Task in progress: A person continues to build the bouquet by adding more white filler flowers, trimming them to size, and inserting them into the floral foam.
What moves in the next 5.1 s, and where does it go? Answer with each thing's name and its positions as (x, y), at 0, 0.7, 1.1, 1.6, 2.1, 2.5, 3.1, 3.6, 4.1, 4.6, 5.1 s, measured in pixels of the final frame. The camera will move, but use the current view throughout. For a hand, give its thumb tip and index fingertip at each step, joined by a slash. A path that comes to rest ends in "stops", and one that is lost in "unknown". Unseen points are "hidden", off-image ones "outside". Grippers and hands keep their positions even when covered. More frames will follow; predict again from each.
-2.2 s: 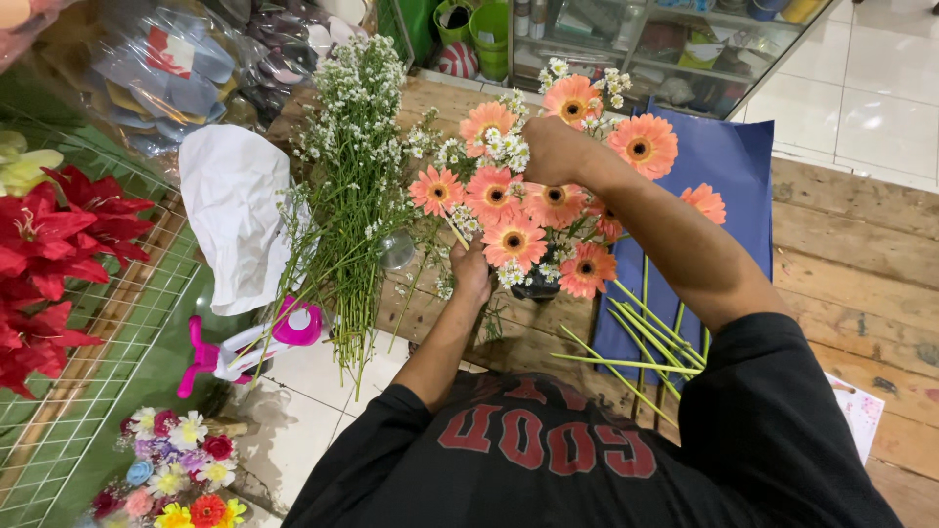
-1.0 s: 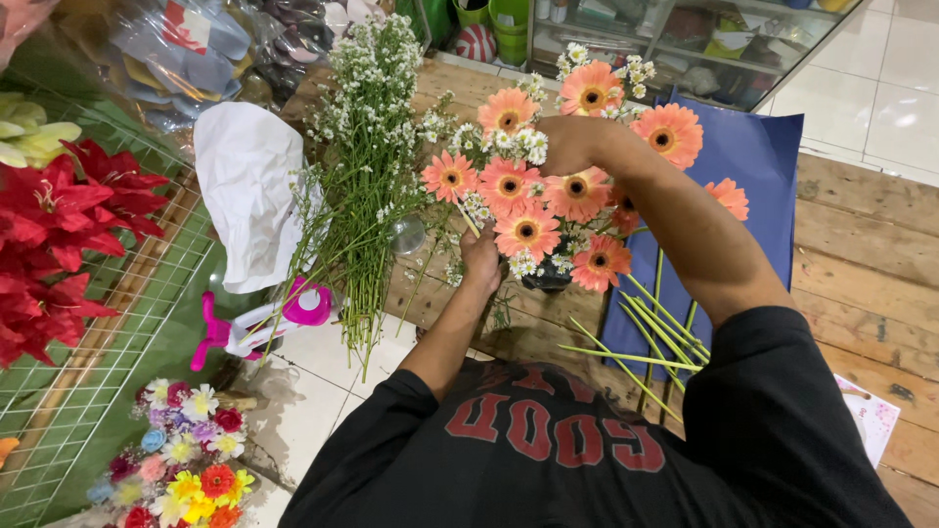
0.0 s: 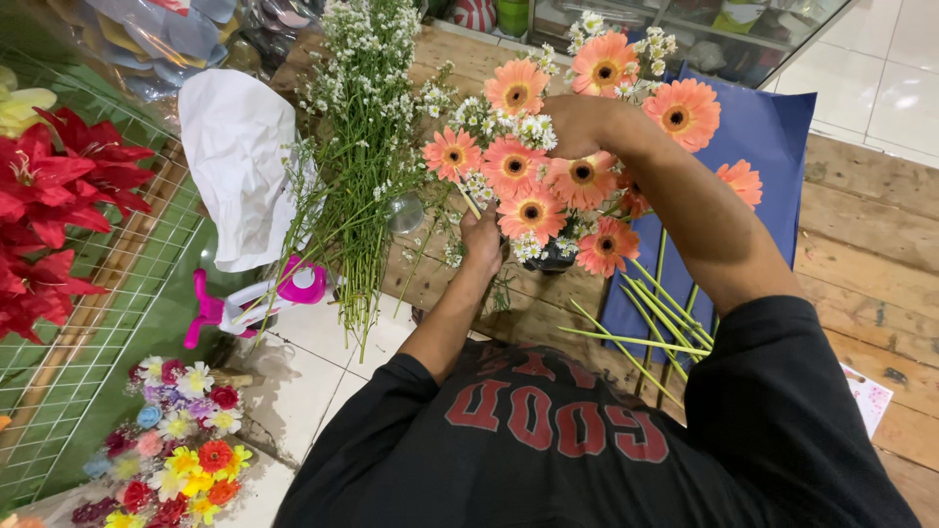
slim utility knife: (468, 201) (466, 200) (446, 208) (459, 272) (457, 241) (452, 243) (433, 208) (407, 305) (395, 237) (365, 71) outside
sparse leafy flower stem: (450, 235) (446, 240) (436, 223) (444, 229) (449, 210) (417, 188) (388, 146) (424, 277) stops
long branching bunch of white daisies: hidden hidden hidden hidden (349, 161) (335, 161) (336, 144) (305, 81) (248, 47) (305, 25) outside
left hand: (493, 202)/(496, 196) (488, 202)/(495, 208) (468, 207)/(477, 204) (465, 267)/(482, 261) (364, 236)/(348, 222) (334, 226)/(329, 225) (321, 226)/(323, 220) (260, 208)/(265, 215) (251, 224)/(255, 231) (259, 236)/(262, 246) (268, 229)/(269, 235)
right hand: (558, 156)/(552, 136) (557, 167)/(542, 148) (579, 102)/(569, 89) (473, 320)/(476, 281) (467, 256)/(461, 254) (451, 259)/(450, 267) (413, 206)/(418, 194) (359, 269)/(374, 255) (284, 119)/(295, 76) (250, 152)/(271, 122) (290, 68)/(323, 26)

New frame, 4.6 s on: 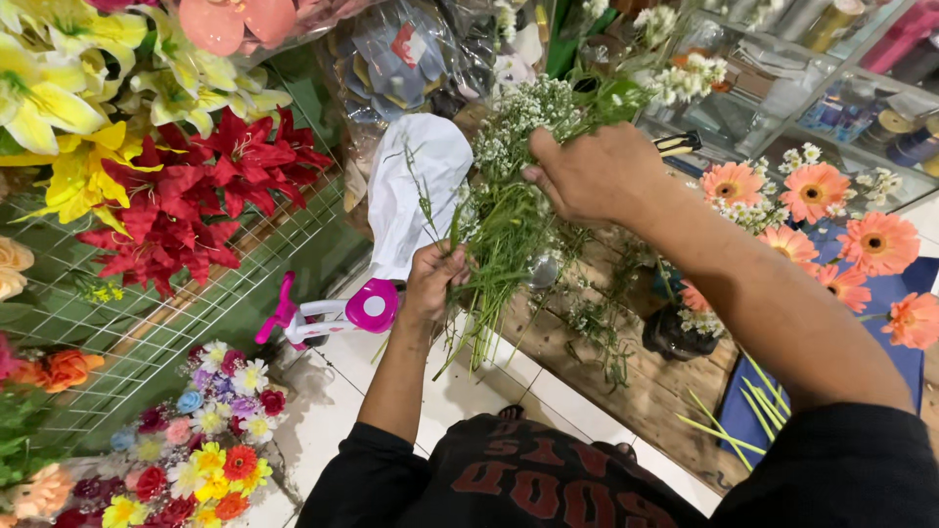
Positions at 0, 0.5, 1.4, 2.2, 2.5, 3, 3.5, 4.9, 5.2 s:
slim utility knife: (672, 145) (791, 94) (697, 221) hidden hidden hidden hidden (611, 330) (611, 330)
long branching bunch of white daisies: (594, 103) (723, 51) (568, 169) (472, 133) (496, 148) (479, 116) (520, 153) (536, 188) (547, 187)
left hand: (464, 252)/(461, 261) (465, 248)/(458, 254) (540, 176)/(544, 174) (501, 183)/(500, 186) (519, 206)/(521, 202) (505, 193)/(512, 195) (548, 223)/(547, 231) (550, 242)/(549, 249) (548, 249)/(553, 253)
right hand: (539, 181)/(555, 164) (610, 129)/(638, 107) (576, 263)/(556, 237) (562, 262)/(560, 262) (539, 238)/(555, 230) (571, 299)/(590, 278) (562, 276)/(564, 282) (582, 200)/(581, 202) (617, 187)/(611, 189)

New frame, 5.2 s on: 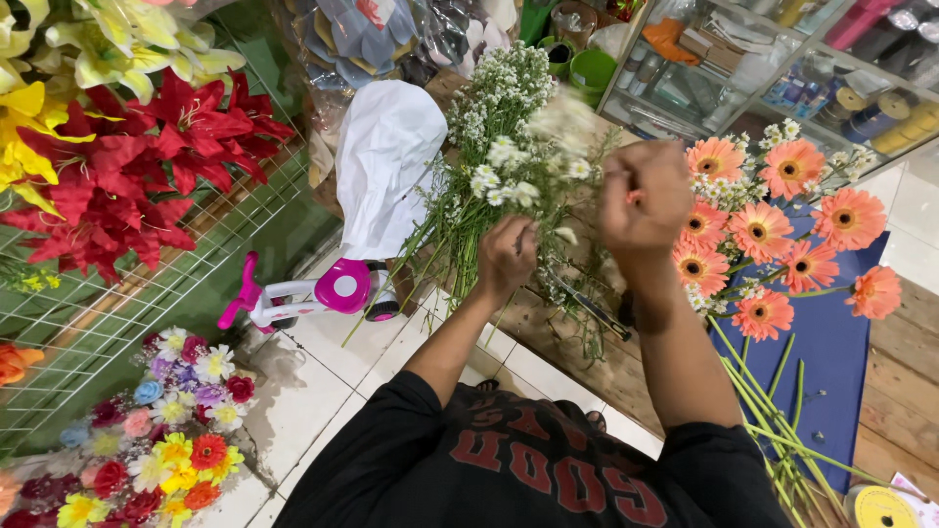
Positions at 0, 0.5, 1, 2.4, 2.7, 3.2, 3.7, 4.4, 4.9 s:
long branching bunch of white daisies: (531, 161) (550, 180) (579, 179) (577, 168) (576, 177) (578, 172) (580, 175) (587, 183) (572, 188)
left hand: (531, 227)/(536, 230) (539, 243)/(547, 246) (557, 253)/(561, 254) (549, 245)/(551, 246) (548, 247)/(549, 247) (540, 244)/(541, 246) (540, 245)/(541, 245) (540, 244)/(540, 249) (538, 275)/(552, 277)
right hand: (609, 162)/(603, 164) (610, 166)/(600, 147) (629, 178)/(625, 166) (599, 171)/(608, 166) (616, 167)/(616, 173) (592, 216)/(600, 200) (599, 206)/(609, 207) (671, 176)/(669, 168) (627, 175)/(627, 160)

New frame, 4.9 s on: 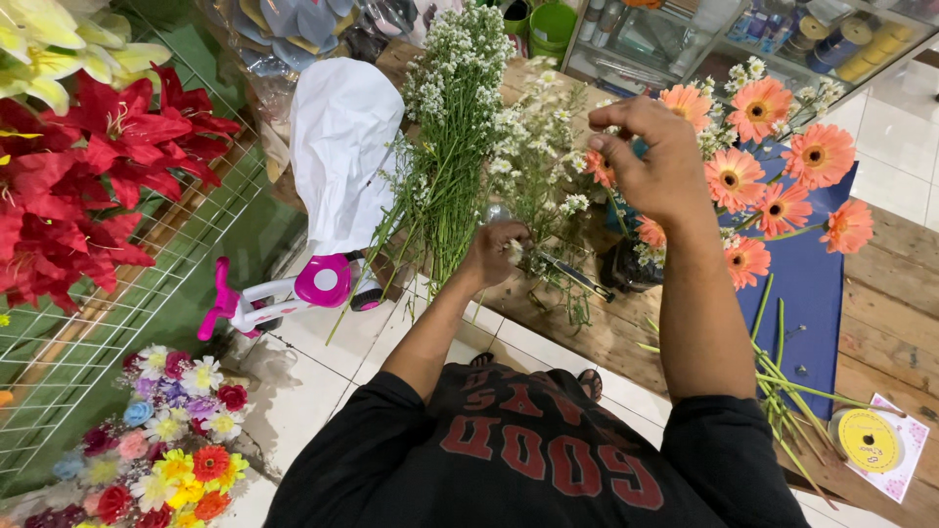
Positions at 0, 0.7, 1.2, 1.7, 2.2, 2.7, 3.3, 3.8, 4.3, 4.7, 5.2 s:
long branching bunch of white daisies: (540, 154) (551, 163) (556, 181) (554, 184) (549, 185) (543, 174) (555, 196) (533, 174) (527, 167) (530, 170) (499, 158)
left hand: (515, 248)/(530, 249) (525, 248)/(522, 262) (501, 272)/(509, 278) (519, 273)/(518, 278) (507, 278)/(518, 283) (506, 277)/(521, 279) (504, 276)/(512, 284) (509, 286)/(508, 289) (515, 277)/(513, 281) (514, 289)/(512, 274) (508, 278)/(507, 274)
right hand: (592, 137)/(591, 120) (607, 119)/(601, 125) (620, 113)/(592, 92) (593, 117)/(591, 117) (608, 84)/(593, 78) (573, 107)/(566, 101) (650, 49)/(630, 50) (590, 160)/(580, 154) (538, 190)/(526, 181) (553, 178)/(554, 174) (590, 168)/(583, 158)

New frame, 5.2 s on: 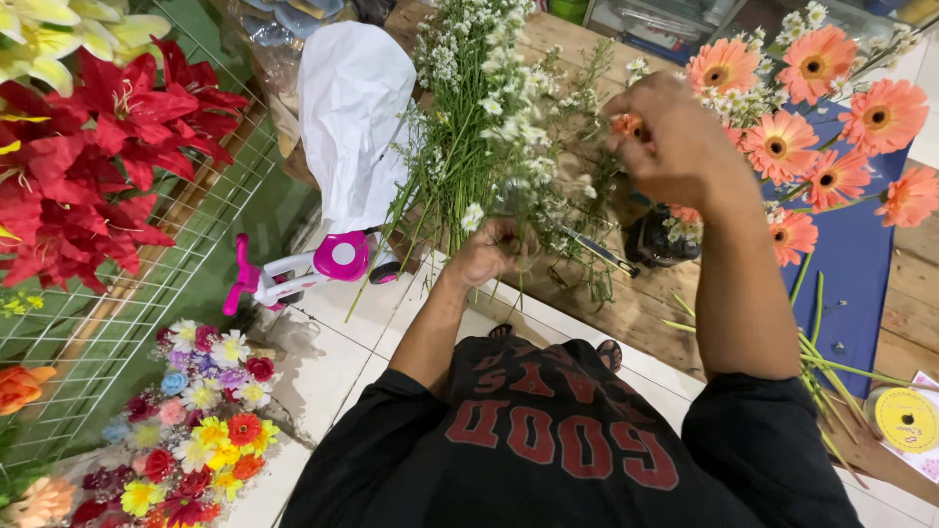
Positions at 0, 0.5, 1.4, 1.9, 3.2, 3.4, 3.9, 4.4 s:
long branching bunch of white daisies: (514, 129) (522, 127) (504, 115) (510, 120) (540, 138) (545, 133) (545, 134) (535, 142)
left hand: (525, 257)/(524, 253) (528, 250)/(528, 246) (513, 219)/(518, 232) (518, 228)/(523, 228) (530, 247)/(528, 255) (525, 240)/(518, 248) (482, 195)/(483, 196) (483, 193)/(477, 192)
right hand: (614, 138)/(606, 128) (553, 176)/(552, 168) (639, 96)/(633, 100) (565, 156)/(559, 138) (589, 94)/(580, 97) (652, 52)/(636, 52) (643, 104)/(642, 67) (588, 107)/(586, 106)

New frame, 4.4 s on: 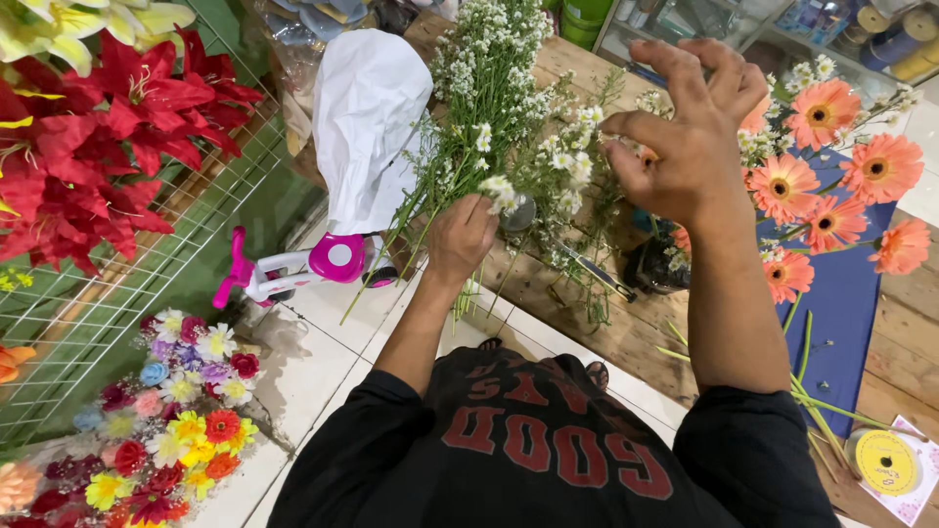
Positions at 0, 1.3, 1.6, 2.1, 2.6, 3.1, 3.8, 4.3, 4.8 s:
long branching bunch of white daisies: (550, 161) (563, 162) (550, 142) (539, 150) (545, 147) (546, 144) (508, 146) (517, 151) (519, 143)
left hand: (494, 206)/(489, 205) (500, 206)/(488, 222) (481, 200)/(479, 224) (483, 201)/(485, 220) (498, 209)/(491, 200) (497, 212)/(489, 205) (488, 210)/(496, 208) (493, 210)/(503, 214) (494, 215)/(503, 214)
right hand: (611, 134)/(610, 133) (643, 148)/(640, 155) (635, 142)/(643, 130) (551, 176)/(551, 171) (561, 181)/(559, 168) (554, 181)/(557, 177) (653, 141)/(640, 120) (579, 146)/(576, 128) (565, 144)/(563, 141)

